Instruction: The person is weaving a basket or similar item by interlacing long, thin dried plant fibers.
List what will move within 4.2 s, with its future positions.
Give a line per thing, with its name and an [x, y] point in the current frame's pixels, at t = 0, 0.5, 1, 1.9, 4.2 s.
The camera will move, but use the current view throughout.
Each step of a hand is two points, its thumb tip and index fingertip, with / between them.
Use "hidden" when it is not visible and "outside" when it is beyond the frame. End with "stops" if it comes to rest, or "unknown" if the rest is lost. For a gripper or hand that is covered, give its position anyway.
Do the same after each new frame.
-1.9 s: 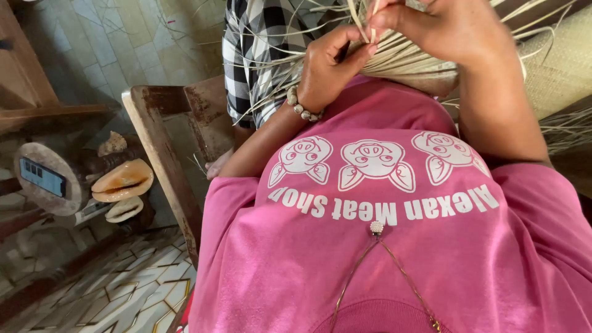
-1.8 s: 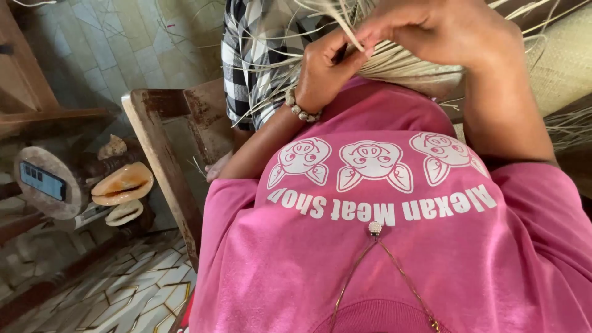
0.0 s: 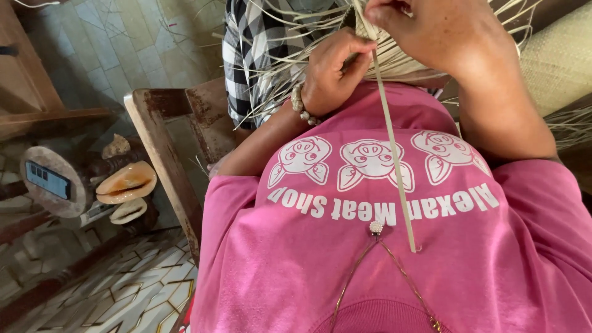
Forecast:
left hand: [367, 49]/[373, 49] [367, 48]/[367, 51] [370, 48]/[364, 46] [376, 52]/[378, 41] [363, 44]/[362, 32]

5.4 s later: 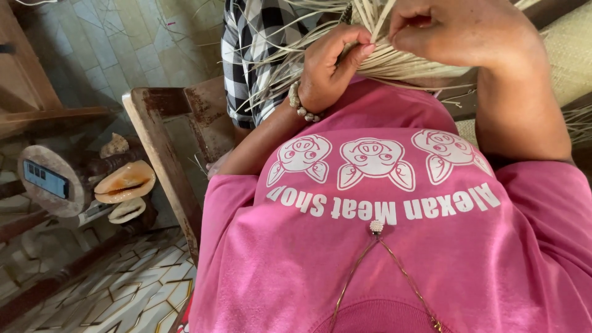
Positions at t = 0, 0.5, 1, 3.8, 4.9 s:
partly woven straw basket with loose fibers: [405, 51] [406, 44] [399, 49] [390, 39] [395, 44]
left hand: [368, 45]/[369, 43] [360, 39]/[360, 36] [362, 41]/[367, 40] [360, 41]/[360, 40] [348, 31]/[354, 31]

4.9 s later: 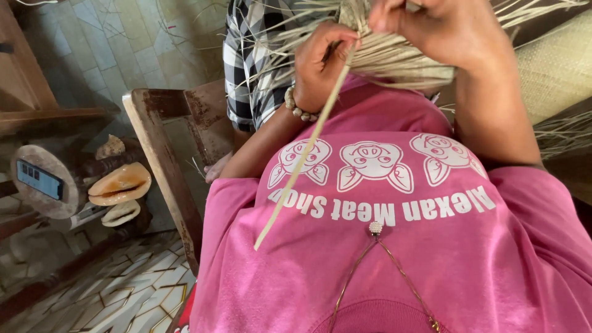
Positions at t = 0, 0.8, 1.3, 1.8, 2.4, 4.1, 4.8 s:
partly woven straw basket with loose fibers: [396, 51] [404, 57] [404, 56] [392, 55] [396, 54] [395, 51] [382, 52]
left hand: [350, 38]/[356, 37] [367, 46]/[367, 40] [371, 53]/[371, 43] [360, 42]/[363, 38] [363, 41]/[362, 38] [359, 54]/[361, 53] [357, 60]/[363, 56]
right hand: [372, 17]/[373, 24] [386, 33]/[412, 37] [393, 38]/[421, 43] [380, 32]/[376, 38] [347, 38]/[373, 32] [430, 13]/[486, 33] [369, 25]/[366, 28]

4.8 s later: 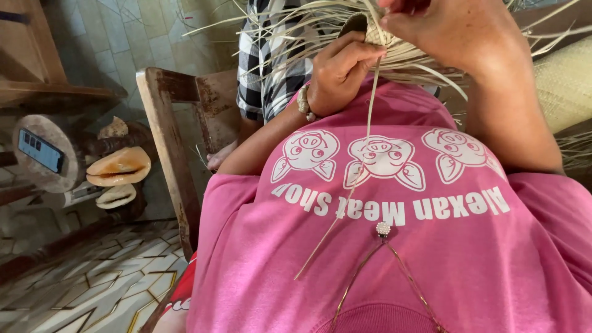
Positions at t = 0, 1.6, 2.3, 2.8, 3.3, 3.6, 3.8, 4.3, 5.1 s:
partly woven straw basket with loose fibers: [402, 48] [400, 46] [402, 49] [410, 45] [412, 51] [414, 54] [413, 56] [410, 56] [417, 51]
left hand: [377, 53]/[383, 50] [372, 38]/[378, 37] [372, 32]/[371, 27] [377, 38]/[369, 27] [376, 39]/[370, 45] [383, 49]/[380, 48] [384, 54]/[380, 51] [387, 55]/[388, 47] [373, 48]/[375, 51]

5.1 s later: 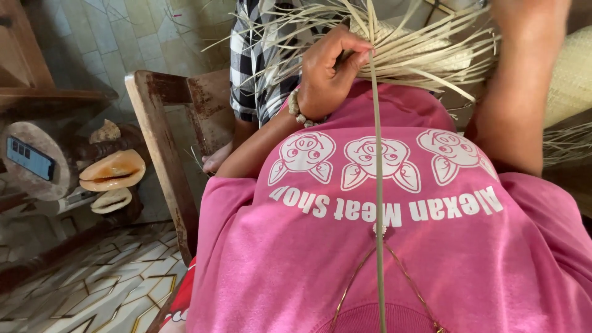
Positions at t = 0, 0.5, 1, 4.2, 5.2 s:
left hand: [366, 49]/[368, 52] [371, 47]/[372, 51] [377, 51]/[375, 40] [376, 53]/[375, 34] [369, 54]/[369, 51]
right hand: outside [373, 31]/[377, 32] [395, 55]/[391, 56] [405, 33]/[402, 37] [424, 25]/[438, 26]

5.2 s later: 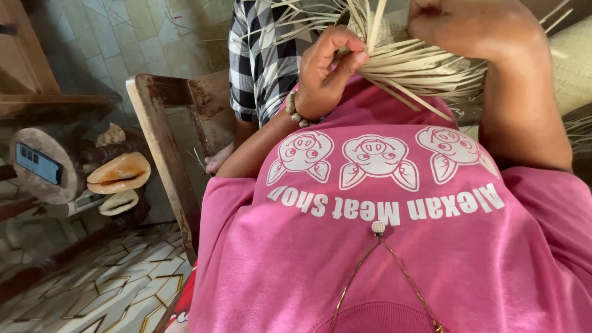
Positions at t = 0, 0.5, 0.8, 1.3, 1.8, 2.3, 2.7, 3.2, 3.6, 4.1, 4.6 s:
partly woven straw basket with loose fibers: [412, 57] [408, 58] [402, 58] [402, 48] [396, 49] [392, 49] [390, 48] [392, 47] [393, 46] [388, 48] [396, 47]
left hand: [362, 53]/[362, 50] [363, 56]/[363, 53] [361, 53]/[355, 55] [354, 42]/[353, 33] [350, 33]/[352, 26] [347, 30]/[343, 35] [346, 32]/[346, 27] [349, 34]/[346, 33] [341, 30]/[340, 30] [351, 35]/[350, 33] [363, 42]/[358, 35]
right hand: [419, 21]/[434, 21] [366, 34]/[373, 32] [362, 24]/[362, 33] [348, 37]/[352, 23] [381, 14]/[367, 8] [381, 16]/[375, 14] [378, 29]/[385, 25] [394, 41]/[406, 44] [410, 21]/[423, 20] [358, 20]/[350, 28] [352, 6]/[355, 14]

